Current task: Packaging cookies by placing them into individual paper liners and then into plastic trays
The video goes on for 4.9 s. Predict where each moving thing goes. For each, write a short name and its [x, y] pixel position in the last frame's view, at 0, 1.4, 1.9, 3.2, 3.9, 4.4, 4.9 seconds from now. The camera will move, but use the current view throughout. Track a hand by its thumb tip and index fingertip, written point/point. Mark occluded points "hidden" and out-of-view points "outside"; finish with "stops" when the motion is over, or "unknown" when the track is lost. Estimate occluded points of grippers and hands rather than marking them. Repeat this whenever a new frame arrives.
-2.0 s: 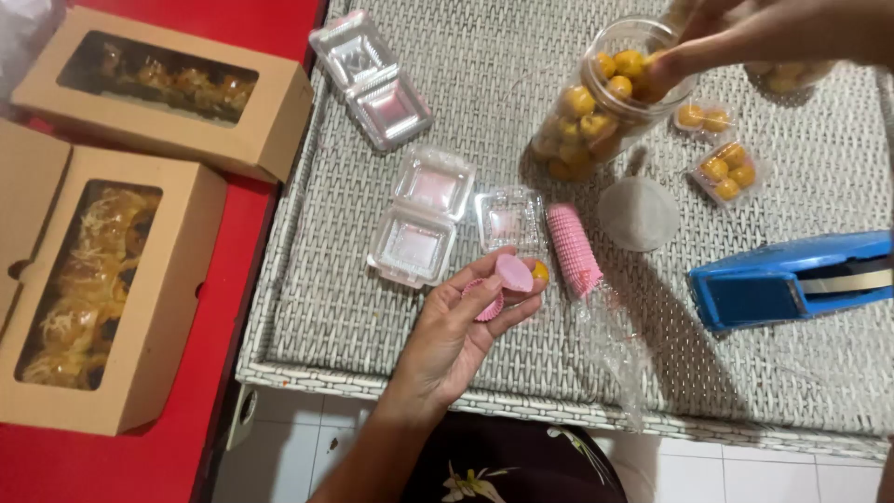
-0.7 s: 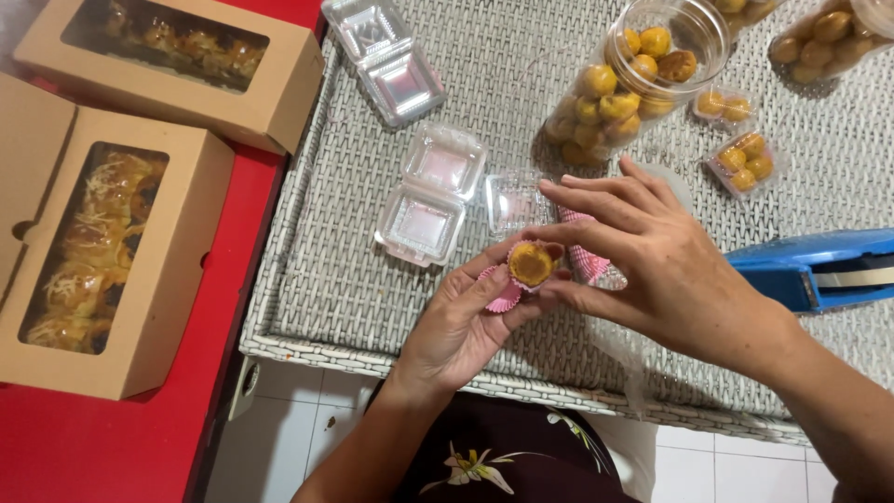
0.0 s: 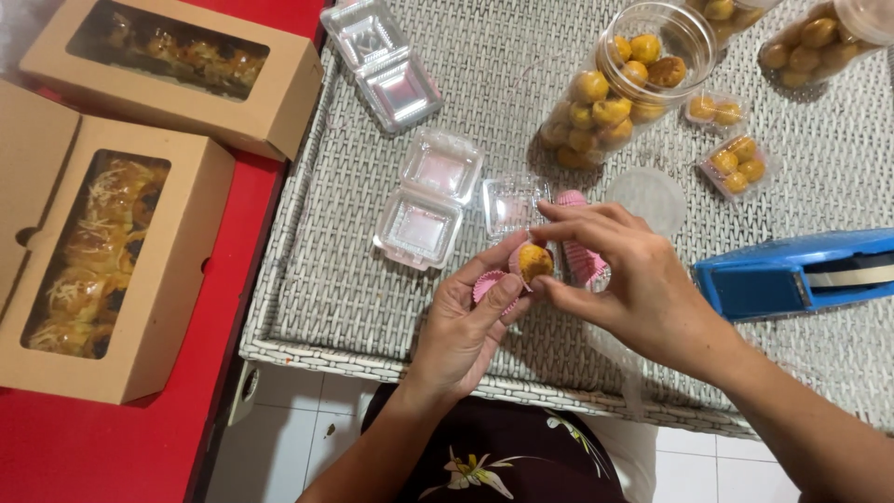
round golden cookie: [534, 261] [535, 272] [540, 281] [535, 283] [530, 280] [526, 279] [534, 278]
small bunch of pink paper liners: [490, 289] [498, 293] [498, 295] [491, 308] [489, 308] [491, 307] [498, 312]
pink paper liner: [520, 261] [525, 263] [537, 294] [531, 297] [524, 269] [519, 271] [523, 278]
left hand: [518, 283]/[521, 238] [511, 277]/[530, 243] [516, 279]/[541, 252] [515, 288]/[536, 256] [517, 287]/[531, 257] [503, 278]/[523, 259] [500, 276]/[529, 253]
right hand: [538, 290]/[531, 238] [539, 301]/[533, 258] [557, 304]/[529, 260] [540, 297]/[554, 271] [534, 305]/[552, 273] [527, 304]/[530, 258] [523, 290]/[544, 266]

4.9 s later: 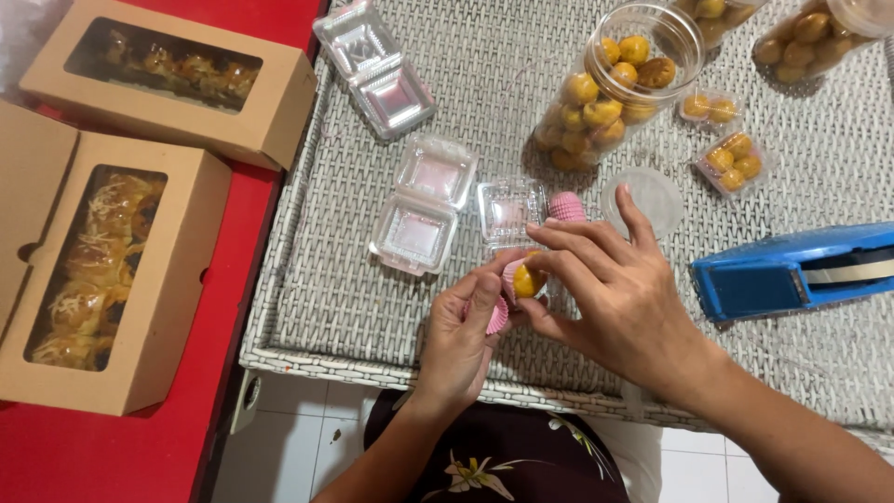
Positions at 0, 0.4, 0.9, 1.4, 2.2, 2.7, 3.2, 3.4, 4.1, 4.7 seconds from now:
round golden cookie: [528, 279] [510, 281] [507, 248] [537, 253] [553, 277] [540, 276] [553, 276] [555, 277] [557, 278] [533, 274]
small bunch of pink paper liners: [493, 314] [484, 314] [477, 281] [459, 284] hidden hidden hidden hidden hidden hidden
pink paper liner: [517, 279] [508, 292] [501, 255] [529, 259] [546, 280] [533, 279] [547, 278] [549, 279] [553, 282] [527, 276]
left hand: [493, 278]/[523, 255] [487, 277]/[519, 255] [481, 245]/[510, 229] [494, 282]/[500, 258] [491, 266]/[493, 256] [489, 259]/[494, 252] [490, 255]/[496, 251] [490, 255]/[494, 257] [503, 272]/[501, 252] [495, 264]/[501, 245]
right hand: [517, 292]/[536, 267] [516, 331]/[517, 252] [498, 298]/[501, 215] [540, 283]/[544, 229] [553, 304]/[567, 268] [539, 298]/[546, 260] [551, 295]/[557, 258] [553, 298]/[560, 260] [556, 300]/[568, 267] [534, 296]/[543, 257]

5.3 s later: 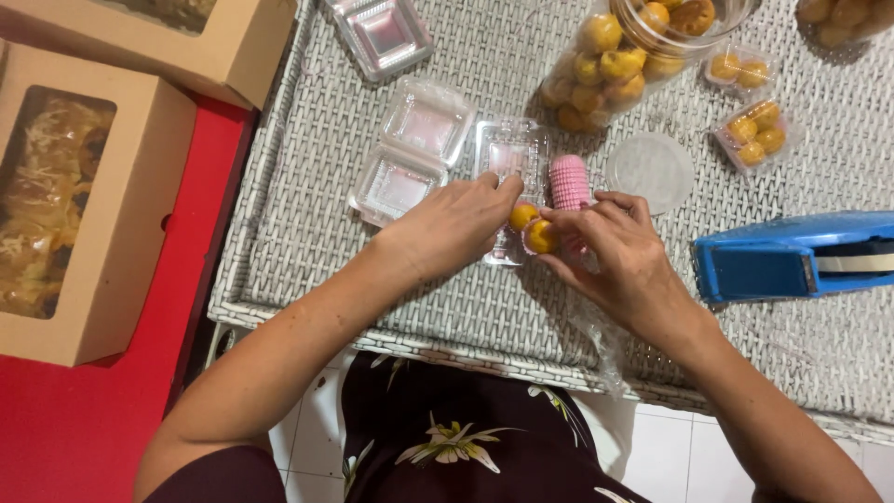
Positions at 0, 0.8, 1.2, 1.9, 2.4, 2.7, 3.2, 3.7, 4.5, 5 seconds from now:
round golden cookie: [542, 236] [545, 238] [542, 236] [489, 235] stops
round golden cookie: hidden hidden [496, 215] [472, 181] [459, 201] [451, 213] [452, 220] [455, 257] [487, 242] [477, 254]
small bunch of pink paper liners: hidden hidden hidden hidden hidden hidden hidden [423, 260] [438, 266] [436, 276]
pink paper liner: [535, 239] [537, 240] [535, 240] [484, 239] [487, 237] hidden hidden hidden hidden hidden
pink paper liner: hidden hidden hidden hidden hidden [455, 234] [452, 252] [441, 243] [473, 245] [469, 267]
left hand: [484, 225]/[504, 207] [488, 229]/[500, 210] [493, 239]/[495, 211] [481, 207]/[474, 182] [479, 228]/[469, 208] [446, 259]/[436, 241] [468, 262]/[435, 251] [459, 268]/[427, 247] [472, 248]/[478, 247] [463, 250]/[486, 255]
right hand: [540, 262]/[551, 224] [543, 259]/[552, 223] [538, 257]/[550, 225] [492, 252]/[501, 230] [501, 257]/[490, 227] [471, 247]/[462, 207] [460, 243]/[461, 205] [462, 276]/[470, 235] [479, 271]/[475, 219] [474, 279]/[485, 244]

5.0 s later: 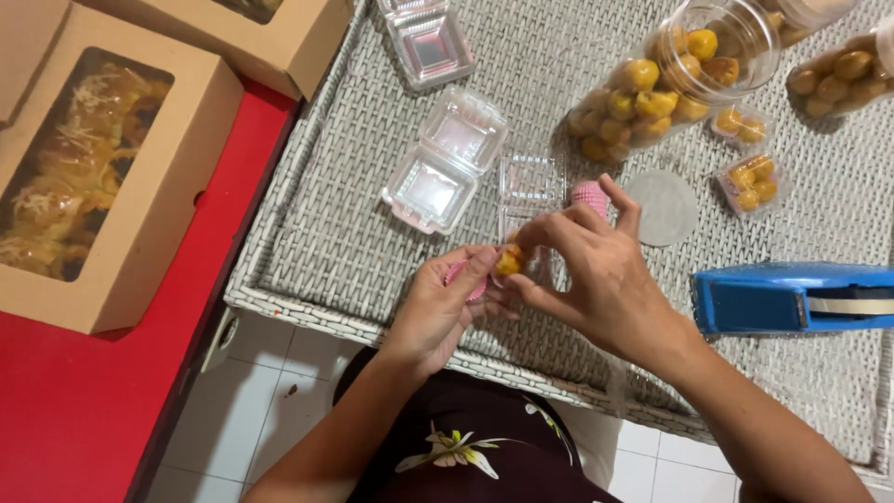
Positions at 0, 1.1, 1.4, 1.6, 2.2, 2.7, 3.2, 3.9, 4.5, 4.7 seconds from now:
round golden cookie: [508, 261] [508, 265] [517, 275] [529, 295] [541, 291] [532, 216] [526, 218] [537, 214] [537, 209] [535, 204]
small bunch of pink paper liners: [464, 279] [470, 288] [471, 298] [486, 314] [496, 310] hidden hidden hidden [499, 234] [500, 234]
pink paper liner: [500, 272] hidden hidden hidden [538, 279] [524, 219] [517, 220] [536, 228] [529, 205] [529, 202]
left hand: [495, 256]/[513, 264] [491, 261]/[511, 253] [513, 285]/[519, 262] [521, 293]/[536, 278] [528, 287]/[535, 264] [520, 270]/[499, 237] [525, 264]/[501, 241] [520, 233]/[508, 237] [526, 229]/[515, 223] [524, 228]/[514, 221]
right hand: [506, 283]/[522, 251] [501, 287]/[519, 262] [512, 299]/[525, 281] [524, 317]/[539, 286] [539, 312]/[546, 274] [538, 244]/[536, 210] [526, 242]/[520, 222] [540, 226]/[540, 173] [535, 217]/[537, 185] [534, 212]/[538, 180]

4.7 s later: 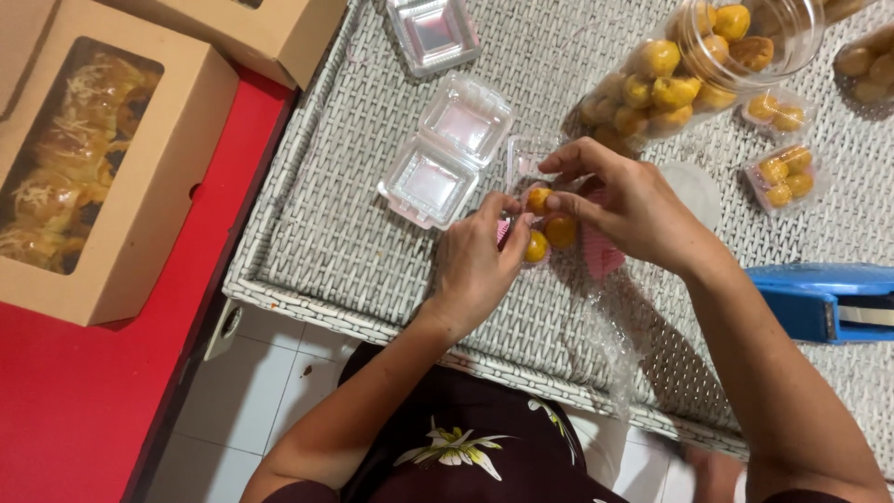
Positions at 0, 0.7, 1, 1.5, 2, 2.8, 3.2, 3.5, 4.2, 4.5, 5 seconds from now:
round golden cookie: [539, 200] [537, 199] [536, 192] [538, 204] [542, 213] [538, 209] [538, 214] [541, 215] [531, 223] stops
small bunch of pink paper liners: [503, 229] [502, 230] [495, 223] [501, 235] [509, 248] [493, 237] [488, 235] [475, 252] hidden hidden hidden
pink paper liner: [532, 197] [531, 197] [532, 189] [536, 210] [542, 223] [535, 214] [532, 214] [536, 216] [523, 223] stops
left hand: [528, 224]/[519, 216] [530, 220]/[517, 214] [532, 202]/[523, 196] [507, 190]/[537, 206] [526, 210]/[547, 201] [527, 221]/[536, 201] [528, 227]/[535, 204] [512, 235]/[523, 215] [514, 242]/[507, 231] [512, 242]/[503, 239] [515, 242]/[500, 236]
right hand: [537, 208]/[543, 174] [537, 200]/[522, 159] [541, 192]/[531, 138] [548, 189]/[538, 146] [554, 197]/[550, 162] [539, 253]/[538, 188] [542, 250]/[539, 185] [547, 245]/[544, 187] [532, 248]/[532, 229] stops

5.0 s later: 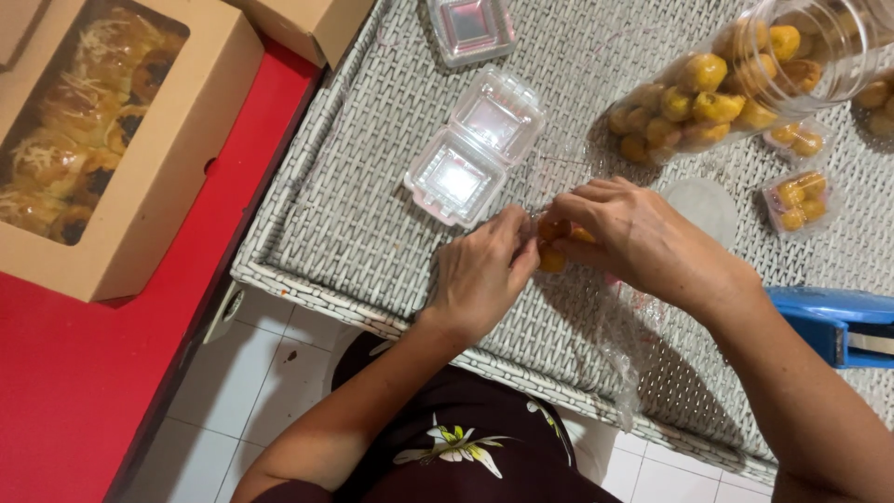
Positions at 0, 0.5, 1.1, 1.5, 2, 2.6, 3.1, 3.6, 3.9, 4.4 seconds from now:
round golden cookie: [550, 258] [548, 254] [547, 253] [548, 250] [546, 253] [547, 251] [558, 253] [589, 271] [674, 258] hidden
round golden cookie: [553, 229] [569, 216] [561, 217] [582, 208] [561, 217] [636, 164] [684, 207] [727, 290] [751, 320] [761, 345]
pink paper liner: hidden [545, 262] [546, 262] [546, 261] [546, 260] [545, 259] [563, 268] [583, 277] hidden hidden
pink paper liner: [546, 228] [562, 218] [555, 219] [578, 210] [555, 218] [629, 168] [678, 209] [719, 290] [743, 319] [756, 344]
small clear plastic clamshell tray: [563, 218] [564, 215] [564, 213] [564, 207] [564, 210] [565, 209] [596, 204] [678, 228] [808, 209] [808, 209]
closed clear pack of four cookies: [799, 201] [799, 201] [799, 201] [799, 201] [799, 201] [799, 201] [799, 201] [799, 201] [799, 201] [773, 189]
left hand: [534, 245]/[520, 239] [558, 293]/[543, 234] [554, 289]/[538, 249] [564, 283]/[539, 229] [555, 273]/[535, 250] [556, 273]/[539, 248] [566, 275]/[553, 250] [593, 291]/[579, 264] [664, 263]/[699, 234] [845, 177]/[755, 171]
right hand: [549, 253]/[558, 238] [575, 245]/[572, 214] [571, 240]/[566, 220] [591, 235]/[588, 206] [566, 240]/[564, 214] [636, 195]/[647, 148] [675, 237]/[697, 198] [720, 311]/[736, 279] [727, 339]/[762, 313] [751, 348]/[765, 334]

